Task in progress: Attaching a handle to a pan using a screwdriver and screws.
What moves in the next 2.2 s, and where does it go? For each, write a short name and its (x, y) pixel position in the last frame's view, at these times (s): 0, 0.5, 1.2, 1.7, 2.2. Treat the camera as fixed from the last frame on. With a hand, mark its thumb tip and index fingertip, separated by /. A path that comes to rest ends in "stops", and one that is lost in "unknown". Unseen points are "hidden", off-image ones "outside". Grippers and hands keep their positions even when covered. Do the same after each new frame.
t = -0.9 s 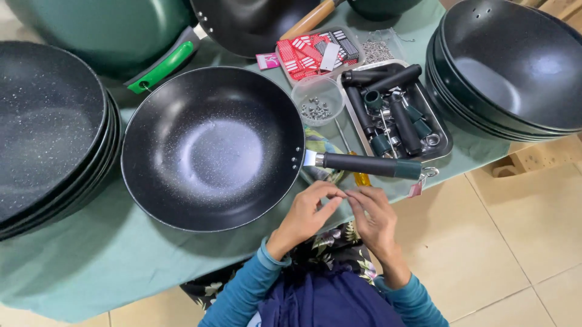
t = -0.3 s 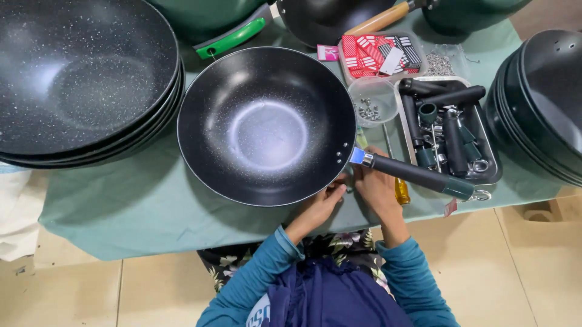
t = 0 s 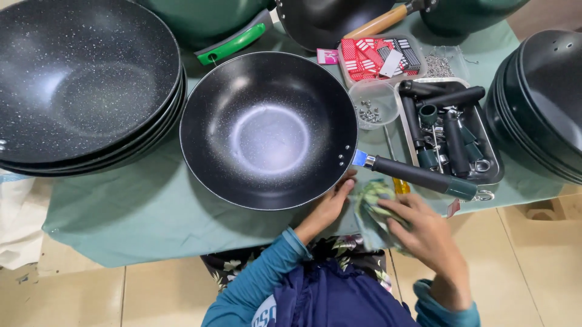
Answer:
green patterned cloth: (375, 211) (388, 171) (397, 179) (427, 192) (367, 175)
left hand: (351, 184)/(356, 173) (361, 175)/(374, 174) (358, 177)/(375, 179) (351, 177)/(364, 176) (350, 176)/(363, 174)
right hand: (388, 222)/(381, 202) (386, 184)/(388, 150) (404, 202)/(400, 165) (432, 214)/(418, 176) (373, 187)/(363, 153)

